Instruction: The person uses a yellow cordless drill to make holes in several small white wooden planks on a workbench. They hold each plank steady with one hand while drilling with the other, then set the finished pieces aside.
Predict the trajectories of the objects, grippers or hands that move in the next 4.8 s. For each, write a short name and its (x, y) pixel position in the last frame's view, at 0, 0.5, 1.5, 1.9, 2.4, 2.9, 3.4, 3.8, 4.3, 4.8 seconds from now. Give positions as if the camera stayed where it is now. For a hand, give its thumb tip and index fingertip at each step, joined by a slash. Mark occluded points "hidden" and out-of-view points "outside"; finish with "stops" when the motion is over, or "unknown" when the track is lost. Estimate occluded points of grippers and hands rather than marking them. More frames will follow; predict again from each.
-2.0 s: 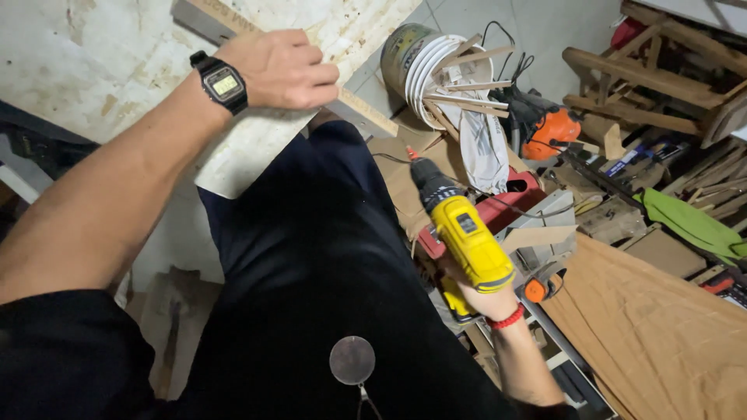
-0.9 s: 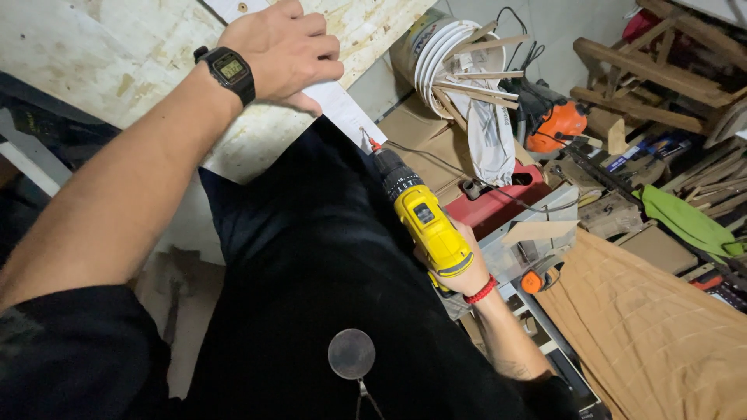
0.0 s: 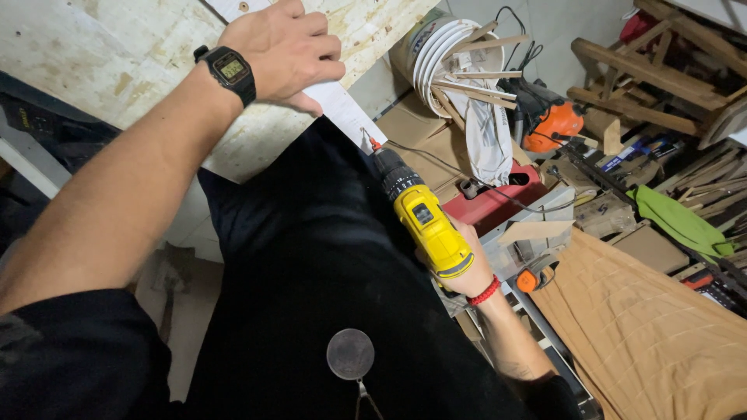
yellow cordless drill: (425, 222) (424, 222) (426, 215) (418, 207) (402, 208) (490, 234) (499, 175) (491, 175) (454, 192) (450, 191)
small white wooden plank: (292, 68) (293, 67) (293, 68) (296, 68) (296, 64) (307, 71) (349, 59) (232, 86) outside outside
left hand: (319, 116)/(320, 69) (320, 115)/(321, 70) (316, 115)/(318, 72) (315, 115)/(318, 71) (314, 115)/(327, 75) (323, 119)/(327, 70) (342, 93)/(330, 42) (233, 56)/(219, 82) outside unknown
right hand: (411, 252)/(415, 215) (410, 250)/(414, 215) (414, 244)/(413, 217) (405, 235)/(406, 203) (389, 235)/(401, 197) (512, 249)/(479, 245) (478, 198)/(490, 177) (471, 197)/(471, 182) (434, 214)/(433, 195) (430, 215)/(431, 195)

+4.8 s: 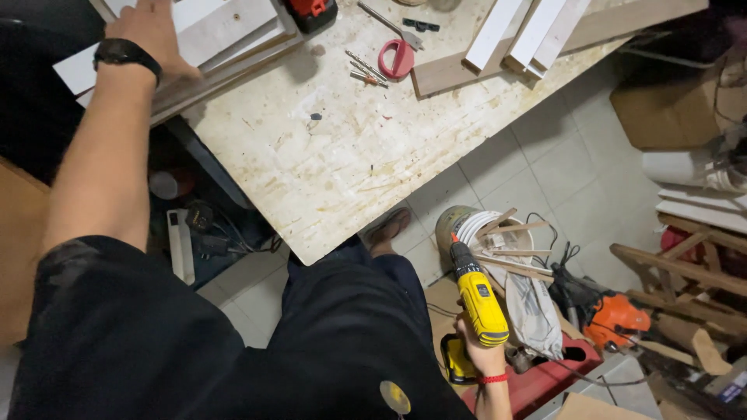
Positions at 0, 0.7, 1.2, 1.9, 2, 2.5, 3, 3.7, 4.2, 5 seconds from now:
yellow cordless drill: (477, 300) (457, 305) (484, 301) (520, 288) (508, 282) (471, 276) stops
small white wooden plank: (204, 37) (224, 29) hidden hidden hidden hidden hidden hidden hidden hidden
small white wooden plank: (495, 29) (495, 29) (495, 29) (398, 154) (379, 179) (365, 184) (367, 191) stops
left hand: (200, 77)/outside (240, 79)/outside (478, 62)/(473, 32) (356, 175)/(371, 142) (341, 190)/(359, 162) (378, 201)/(381, 183) (376, 215)/(388, 188) (370, 220)/(397, 199) stops
right hand: (460, 321)/(460, 303) (437, 326)/(445, 313) (473, 321)/(486, 298) (499, 309)/(505, 299) (488, 305)/(499, 291) (457, 298)/(462, 277) stops

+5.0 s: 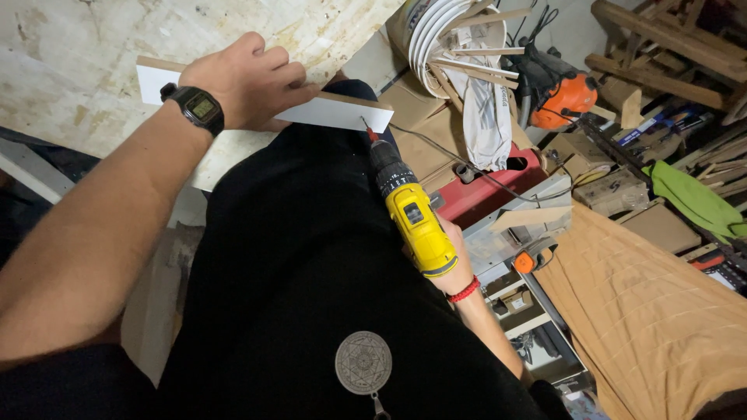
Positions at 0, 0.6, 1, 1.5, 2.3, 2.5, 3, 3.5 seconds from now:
yellow cordless drill: (414, 219) (413, 220) (414, 219) (415, 219) (421, 207) stops
left hand: (282, 128)/(315, 86) (281, 129)/(315, 85) (282, 126)/(309, 87) (282, 126)/(312, 84) (286, 117)/(314, 77) (289, 110)/(313, 77) (295, 107)/(313, 75) (296, 106)/(314, 71)
right hand: (399, 245)/(405, 215) (400, 245)/(407, 211) (399, 242)/(405, 212) (399, 241)/(404, 214) (403, 234)/(405, 208) stops

